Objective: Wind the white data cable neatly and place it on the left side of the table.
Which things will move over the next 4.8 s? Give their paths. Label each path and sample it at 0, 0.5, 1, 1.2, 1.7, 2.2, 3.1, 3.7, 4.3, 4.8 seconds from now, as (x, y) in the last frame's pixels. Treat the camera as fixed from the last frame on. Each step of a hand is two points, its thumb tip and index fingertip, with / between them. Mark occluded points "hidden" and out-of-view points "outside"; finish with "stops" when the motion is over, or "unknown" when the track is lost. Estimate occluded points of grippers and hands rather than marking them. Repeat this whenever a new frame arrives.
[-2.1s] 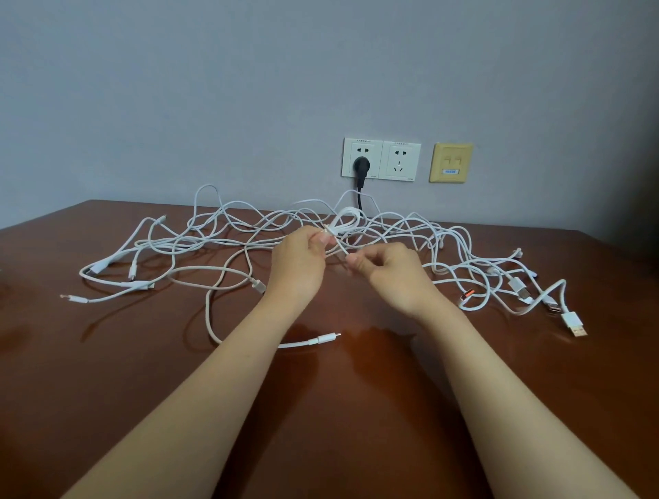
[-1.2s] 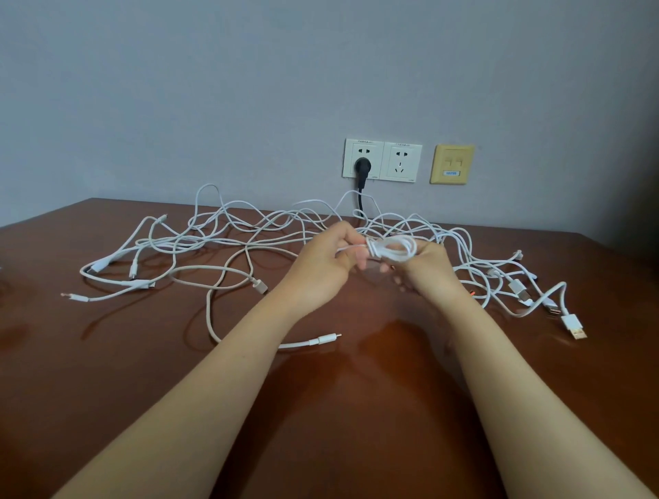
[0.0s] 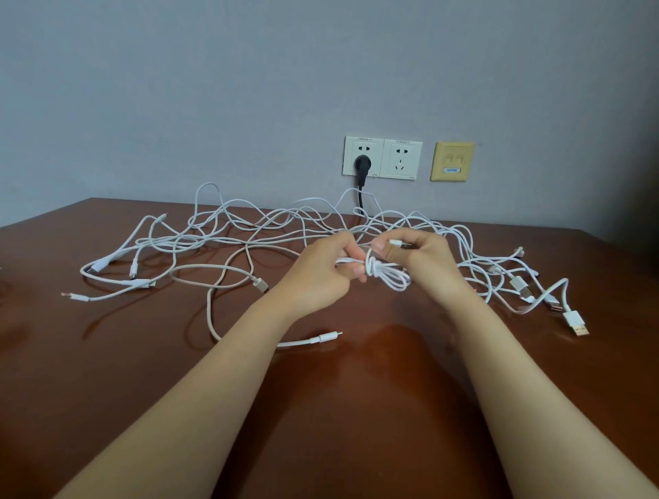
white data cable, small coil: (379, 269) (337, 223) (350, 223) (350, 229) (354, 240) (354, 265) (357, 260) (344, 266) (348, 254) (337, 262)
left hand: (357, 265)/(363, 265) (319, 236)/(322, 222) (336, 244)/(348, 218) (343, 251)/(351, 230) (353, 240)/(366, 227) (356, 234)/(371, 242) (359, 229)/(376, 230) (333, 246)/(347, 234) (340, 226)/(343, 234) (333, 231)/(327, 249)
right hand: (367, 245)/(369, 244) (345, 245)/(337, 256) (352, 226)/(349, 238) (358, 231)/(353, 245) (353, 231)/(352, 249) (359, 242)/(358, 255) (345, 241)/(368, 248) (338, 253)/(340, 242) (338, 245)/(345, 233) (333, 252)/(328, 257)

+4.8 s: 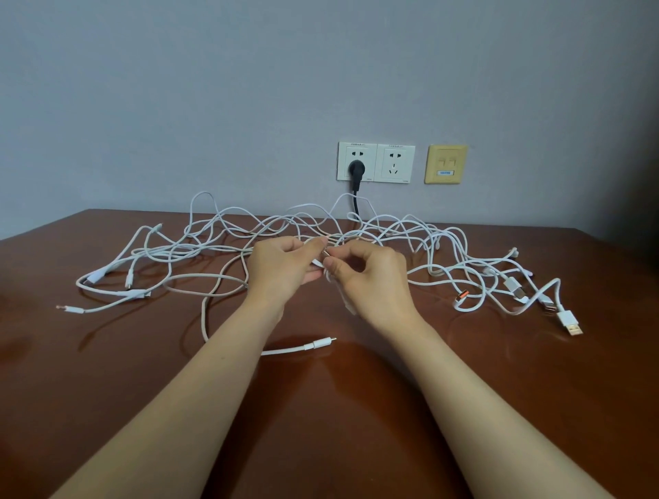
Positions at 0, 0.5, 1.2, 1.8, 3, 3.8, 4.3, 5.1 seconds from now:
white data cable, small coil: (329, 268) (338, 277) (344, 267) (345, 271) (349, 267) (261, 239) (47, 265) outside
left hand: (326, 237)/(320, 255) (325, 246)/(346, 249) (331, 247)/(346, 242) (329, 245)/(343, 240) (330, 242)/(344, 230) (240, 229)/(253, 216) (48, 249)/(65, 240) outside
right hand: (326, 258)/(321, 264) (333, 264)/(327, 267) (330, 249)/(331, 257) (336, 256)/(331, 255) (337, 250)/(337, 253) (296, 251)/(291, 243) (126, 274)/(114, 260) outside

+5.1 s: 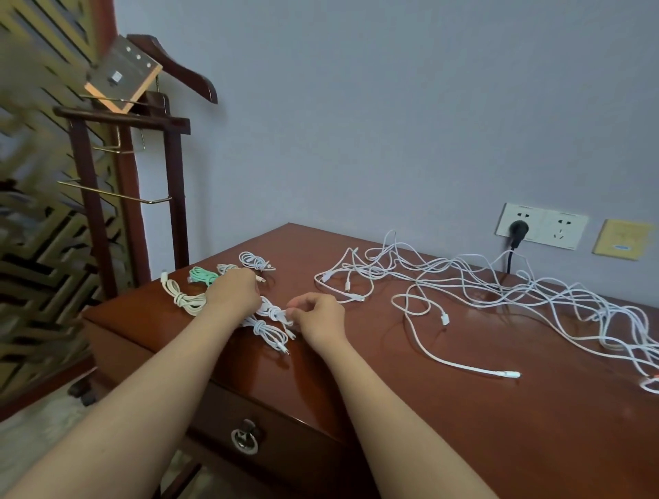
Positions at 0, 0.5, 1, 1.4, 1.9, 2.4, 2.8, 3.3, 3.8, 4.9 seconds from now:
long white data cable: (410, 324) (410, 324) (410, 324) (457, 344) (448, 338) (440, 331) (457, 313) (515, 317) (501, 331) (569, 342)
loose white data cable: (366, 294) (366, 294) (366, 294) (366, 294) (366, 294) (392, 313) (435, 311) (486, 323) (468, 325) (533, 350)
left hand: (249, 293)/(253, 290) (292, 277)/(300, 277) (418, 327)/(412, 341) (452, 329)/(444, 336) (426, 306)/(427, 312) (390, 312)/(380, 307) (443, 339)/(461, 346) (491, 299)/(511, 298) (463, 307)/(474, 298) (528, 321)/(553, 330)
right hand: (288, 314)/(285, 310) (360, 305)/(347, 299) (450, 330)/(436, 324) (472, 362)/(466, 354) (471, 350)/(449, 324) (456, 343)/(438, 329) (468, 339)/(440, 311) (527, 334)/(523, 324) (526, 348)/(516, 333) (584, 309)/(593, 305)

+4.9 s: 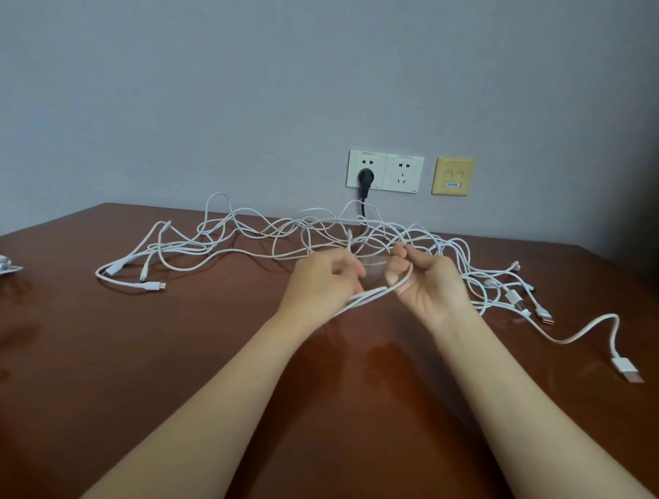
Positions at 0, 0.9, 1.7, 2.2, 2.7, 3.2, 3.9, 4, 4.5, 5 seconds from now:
long white data cable: (381, 288) (339, 261) (355, 250) (340, 254) (328, 245) (329, 248) (310, 253) (307, 254) (309, 257) (304, 261)
loose white data cable: (345, 307) (358, 354) stops
left hand: (343, 273)/(364, 278) (324, 218)/(337, 226) (347, 233)/(360, 244) (332, 226)/(352, 244) (314, 211)/(337, 224) (319, 221)/(338, 234) (297, 219)/(314, 229) (293, 221)/(310, 229) (302, 223)/(314, 230) (291, 231)/(304, 233)
right hand: (398, 248)/(400, 241) (361, 237)/(354, 254) (351, 254)/(347, 290) (339, 256)/(336, 293) (339, 266)/(332, 291) (334, 265)/(327, 293) (338, 277)/(339, 297) (340, 275)/(340, 294) (324, 279)/(350, 300) (344, 259)/(365, 285)

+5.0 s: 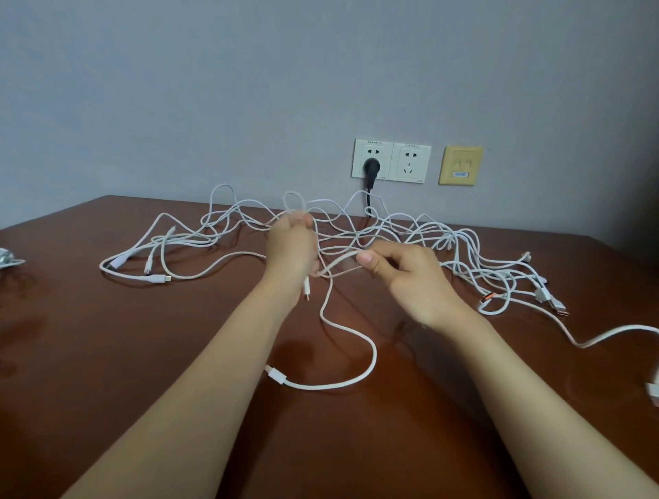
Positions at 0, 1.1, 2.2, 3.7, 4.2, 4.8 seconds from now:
long white data cable: (314, 252) (342, 236) (354, 240) (316, 257) (357, 273) (360, 274)
left hand: (299, 222)/(313, 223) (326, 240)/(340, 249) (353, 242)/(372, 246) (305, 223)/(317, 237) (359, 223)/(383, 272) (368, 272)/(373, 281)
right hand: (355, 250)/(377, 276) (390, 254)/(389, 265) (357, 257)/(349, 259) (351, 268)/(353, 271) (354, 265)/(374, 257) (371, 246)/(384, 253)

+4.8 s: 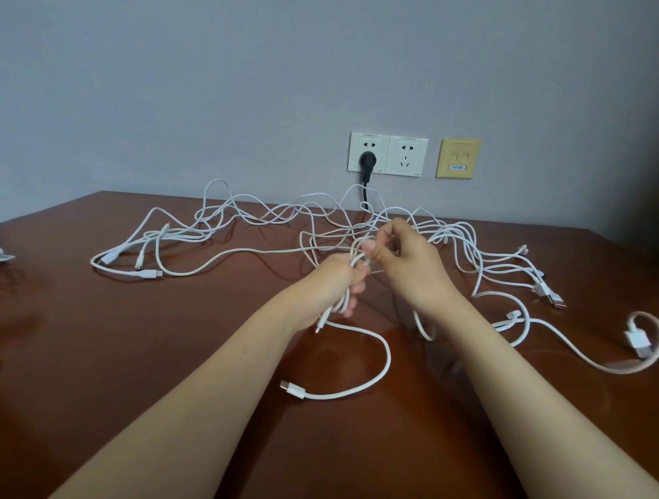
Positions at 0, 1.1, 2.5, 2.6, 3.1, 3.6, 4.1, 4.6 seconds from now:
long white data cable: (352, 268) (362, 240) (327, 231) (339, 229) (350, 229) (349, 225) (298, 239) (299, 237)
left hand: (361, 266)/(365, 274) (376, 248)/(375, 270) (324, 225)/(338, 241) (331, 226)/(345, 244) (351, 231)/(363, 230) (339, 231)/(342, 233) (295, 216)/(309, 219) (299, 215)/(315, 225)
right hand: (363, 239)/(376, 246) (376, 230)/(395, 244) (370, 240)/(366, 255) (366, 237)/(361, 251) (356, 244)/(351, 258) (348, 249)/(354, 273) (341, 260)/(364, 286) (341, 265)/(351, 277)

